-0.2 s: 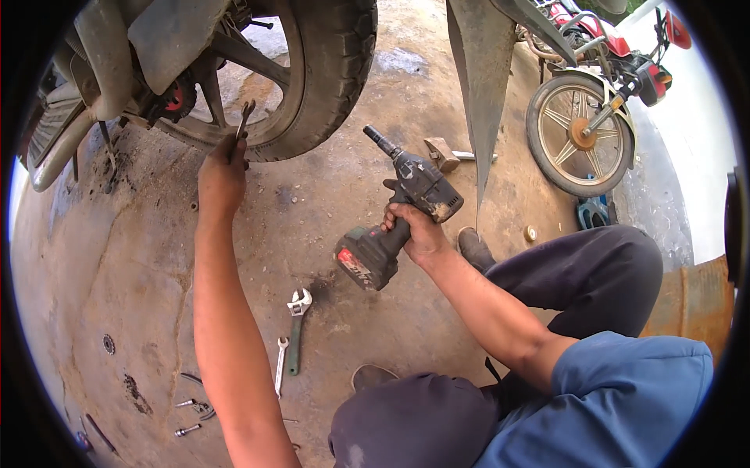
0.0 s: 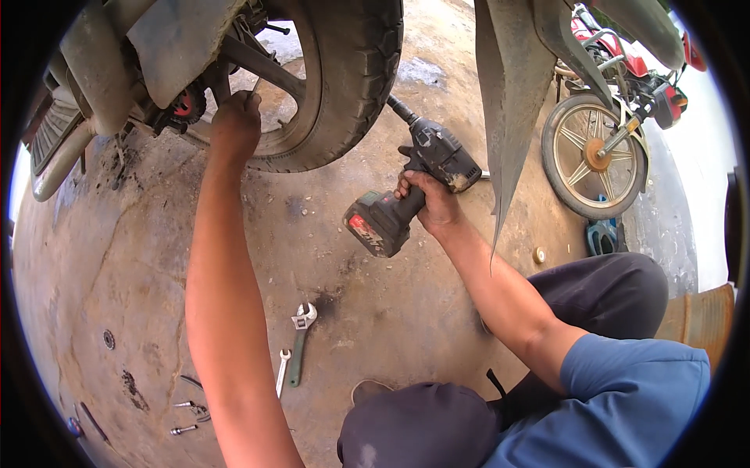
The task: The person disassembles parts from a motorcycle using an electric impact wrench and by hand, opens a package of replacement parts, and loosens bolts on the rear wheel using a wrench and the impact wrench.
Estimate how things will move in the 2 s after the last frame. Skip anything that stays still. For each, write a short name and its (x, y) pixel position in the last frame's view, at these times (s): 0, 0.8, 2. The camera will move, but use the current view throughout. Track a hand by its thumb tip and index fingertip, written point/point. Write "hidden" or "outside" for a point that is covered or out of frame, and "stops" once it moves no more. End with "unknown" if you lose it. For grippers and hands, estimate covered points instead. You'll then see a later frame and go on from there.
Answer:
black cordless impact wrench: (424, 175) (382, 151) (398, 130)
small metal open-end wrench: (253, 90) (252, 92) (266, 106)
left hand: (254, 97)/(252, 99) (251, 99)/(252, 104) (261, 122)/(262, 124)
right hand: (409, 175)/(399, 154) (375, 123)/(373, 102) (383, 117)/(382, 102)

